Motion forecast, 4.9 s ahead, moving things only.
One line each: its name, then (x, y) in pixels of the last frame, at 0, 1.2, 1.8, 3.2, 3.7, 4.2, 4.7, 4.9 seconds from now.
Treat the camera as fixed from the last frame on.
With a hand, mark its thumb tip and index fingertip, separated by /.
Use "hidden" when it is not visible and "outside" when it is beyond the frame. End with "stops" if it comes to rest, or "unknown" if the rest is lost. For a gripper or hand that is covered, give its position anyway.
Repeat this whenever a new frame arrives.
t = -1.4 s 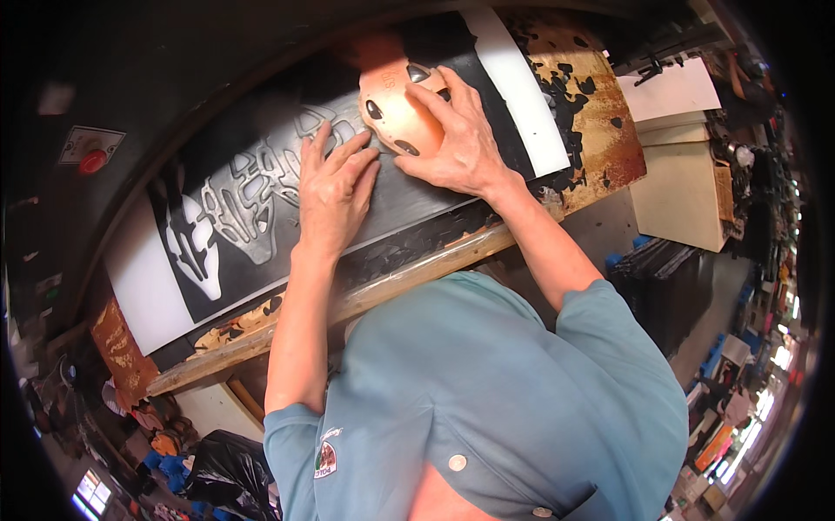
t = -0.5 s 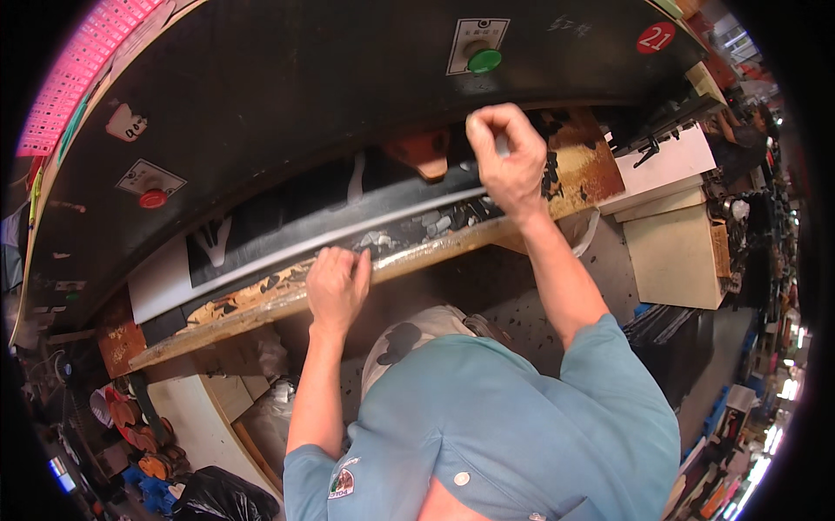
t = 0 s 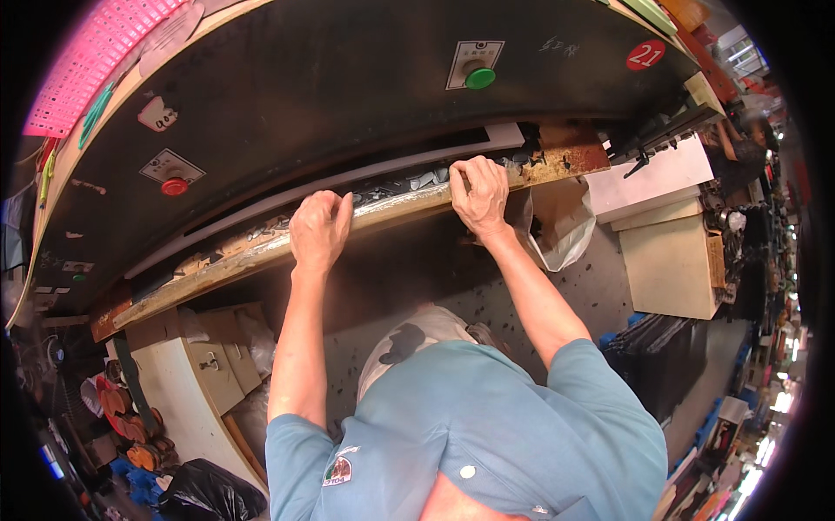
orange-backed metal cutting die: (408, 121) (408, 121) (396, 110) (495, 109) (467, 102) (472, 118) stops
left hand: (349, 197)/(336, 209) (362, 229)/(351, 233) (367, 178)/(361, 156) (402, 151)/(403, 168) (403, 157)/(402, 170) (394, 139)/(407, 148) (392, 143)/(401, 146) (404, 156)/(406, 153)
right hand: (456, 164)/(459, 168) (462, 175)/(468, 172) (404, 170)/(418, 118) (496, 131)/(509, 115) (451, 166)/(459, 127) (414, 166)/(414, 137) (407, 159)/(405, 141) (409, 160)/(403, 142)

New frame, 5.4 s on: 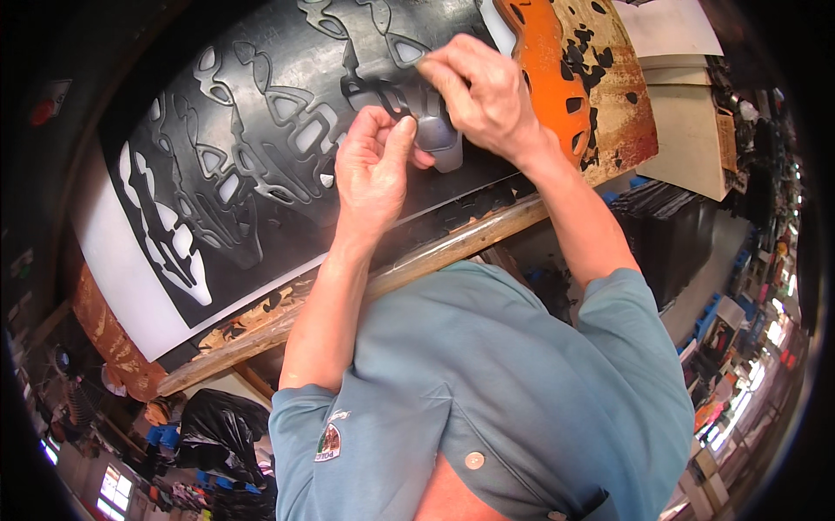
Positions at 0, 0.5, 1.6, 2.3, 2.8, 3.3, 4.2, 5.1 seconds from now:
black rubber cut-out piece: (398, 78) (396, 74) (389, 85) (424, 164) (375, 197) (352, 122) (226, 195) (207, 184)
black rubber cut-out piece: (211, 180) (211, 180) (211, 180) (211, 180) (211, 180) (211, 180) (230, 198) (221, 183)
left hand: (411, 121)/(411, 131) (381, 124)/(386, 129) (417, 113)/(426, 131) (419, 215)/(422, 240) (332, 248)/(359, 249) (301, 237)/(306, 202) (217, 273)/(237, 240) (205, 209)/(230, 203)
right hand: (428, 73)/(425, 71) outside (416, 95)/(418, 93) outside (438, 108)/(423, 38) (321, 91)/(287, 76) (276, 239)/(230, 220) (221, 163)/(231, 185)

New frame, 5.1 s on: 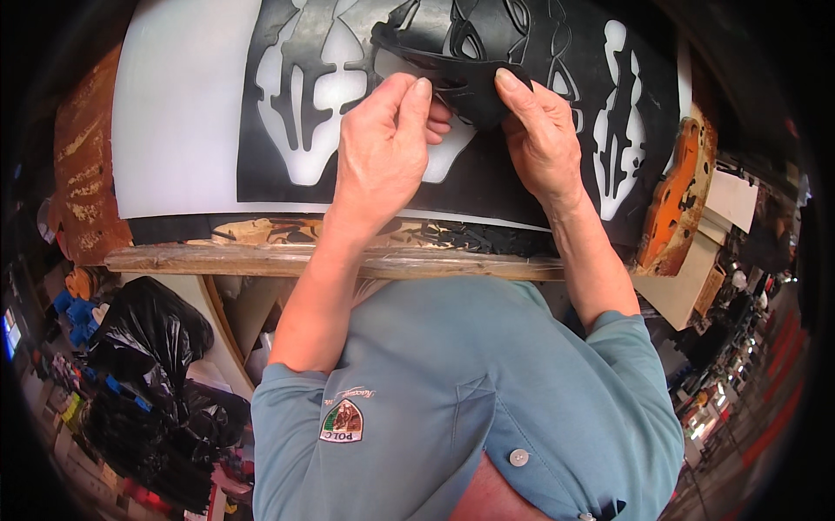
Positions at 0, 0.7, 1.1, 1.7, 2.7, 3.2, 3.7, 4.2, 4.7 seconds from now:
black rubber cut-out piece: (450, 65) (456, 59) (436, 76) (425, 89) (689, 56) (590, 109) (579, 114) (570, 109) (573, 106)
black rubber cut-out piece: (450, 76) (455, 68) (434, 82) (423, 95) (689, 56) (588, 108) hidden hidden hidden
black rubber cut-out piece: (555, 65) (555, 65) (555, 65) (555, 65) (555, 65) (555, 65) (547, 128) (572, 130) (588, 123)
left hand: (431, 84)/(438, 100) (472, 86)/(456, 96) (435, 106)/(434, 113) (416, 108)/(430, 102) (356, 104)/(366, 119) (372, 156)/(360, 125) (492, 174)/(483, 159) (523, 165)/(504, 133) (567, 143)/(557, 134)
right hand: (504, 70)/(477, 91) (508, 76)/(475, 68) (468, 95)/(445, 83) (444, 115)/(437, 89) (716, 77)/(711, 68) (578, 149)/(581, 124) (515, 199)/(527, 158) (592, 133)/(577, 123) (586, 139)/(574, 116)

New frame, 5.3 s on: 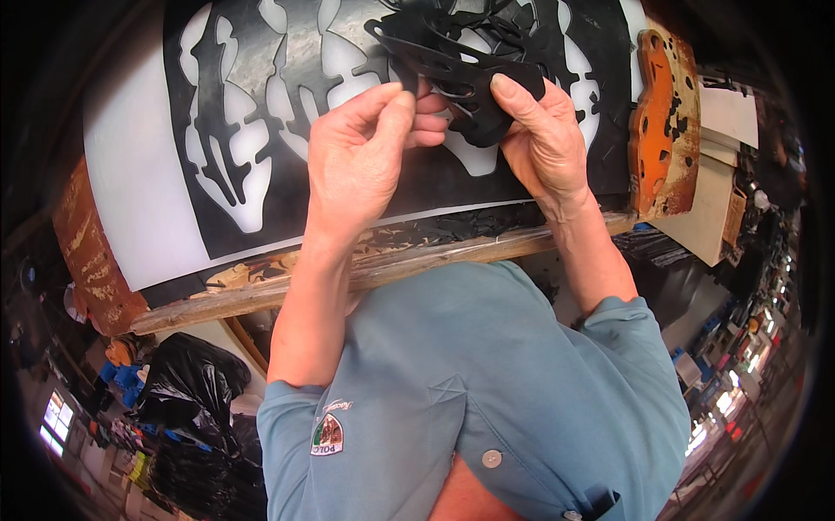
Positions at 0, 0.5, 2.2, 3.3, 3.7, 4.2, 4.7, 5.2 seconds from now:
black rubber cut-out piece: (459, 68) (457, 65) (392, 153) (358, 255) (371, 255) (375, 245) (357, 252) (331, 264)
left hand: (408, 93)/(428, 93) (433, 96)/(425, 94) (391, 232)/(425, 243) (362, 337)/(370, 282) (368, 335)/(372, 281) (353, 326)/(357, 266) (353, 328)/(364, 266) (334, 310)/(339, 252)
right hand: (497, 82)/(475, 63) (472, 92)/(459, 75) (443, 256)/(434, 235) (404, 287)/(381, 233) (415, 136)/(425, 142) (458, 236)/(441, 206) (383, 265)/(361, 218) (350, 271)/(340, 262)

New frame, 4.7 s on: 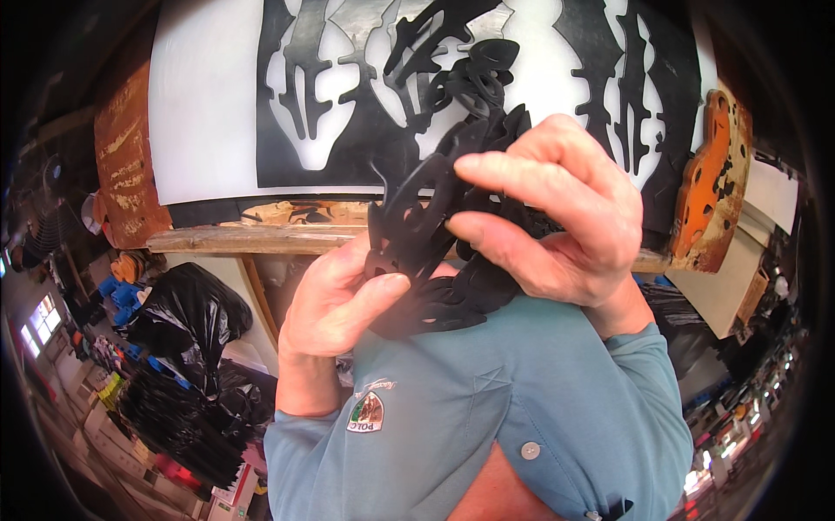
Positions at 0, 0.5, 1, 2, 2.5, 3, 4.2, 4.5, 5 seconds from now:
orange-backed metal cutting die: (702, 176) (702, 176) (702, 176) (702, 176) (702, 176) (702, 176) (722, 175) (722, 176) (798, 302)
large black rubber sheet: (476, 85) (476, 85) (476, 85) (476, 85) (476, 85) (479, 62) (512, 129) (492, 129) (548, 107)
black rubber cut-out piece: (437, 202) (408, 208) (415, 206) (105, 120) (139, 146) stops
left hand: (399, 283)/(427, 225) (384, 261)/(406, 204) (382, 260)/(400, 222) (103, 164)/(107, 155) (125, 185)/(120, 193) (506, 202)/(532, 169) (464, 335)/(459, 311) (479, 294)/(465, 284) (475, 312)/(486, 294)
right hand: (457, 222)/(459, 166) (421, 220)/(420, 205) (414, 192)/(424, 195) (509, 103)/(517, 109) (502, 104)/(507, 107) (666, 180)/(709, 173) (660, 190)/(706, 167) (659, 190)/(708, 166) (763, 301)/(774, 222)

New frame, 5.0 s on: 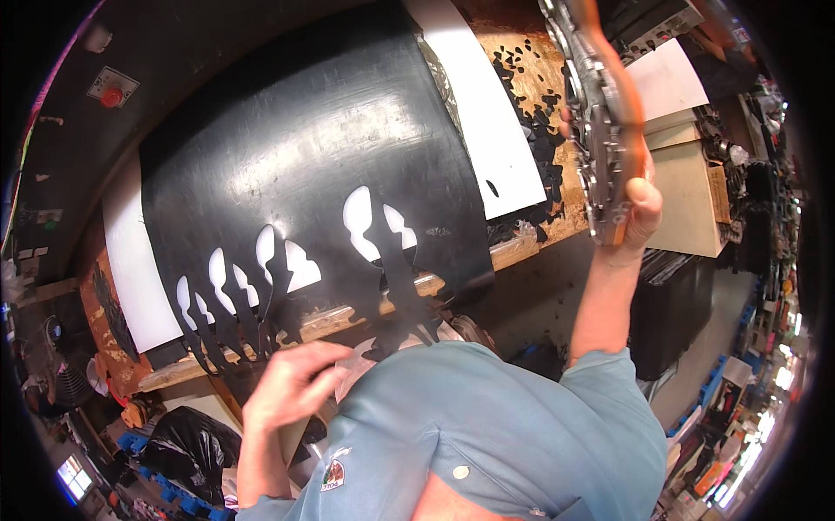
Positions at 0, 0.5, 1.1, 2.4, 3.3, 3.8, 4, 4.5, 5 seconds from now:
orange-backed metal cutting die: (603, 117) (512, 128) (433, 137) (449, 127) (359, 143) (358, 159) (359, 155) (310, 201) (313, 233)
large black rubber sheet: (320, 195) (316, 187) (309, 195) (309, 195) (278, 212) (275, 215) (283, 211) stops
left hand: (337, 373)/(344, 357) (185, 258)/(167, 249) (187, 261)/(169, 251) (189, 260)/(171, 249) (191, 259)/(174, 245) (194, 248)/(182, 235) (198, 247)/(187, 235) (229, 232)/(226, 211) (411, 253)/(397, 222)
right hand: (629, 180)/(599, 96) (582, 138)/(498, 119) (455, 185)/(492, 124) (553, 147)/(477, 112) (409, 219)/(438, 148) (400, 229)/(448, 156) (402, 221)/(441, 144) (512, 220)/(458, 142) (552, 251)/(461, 176)

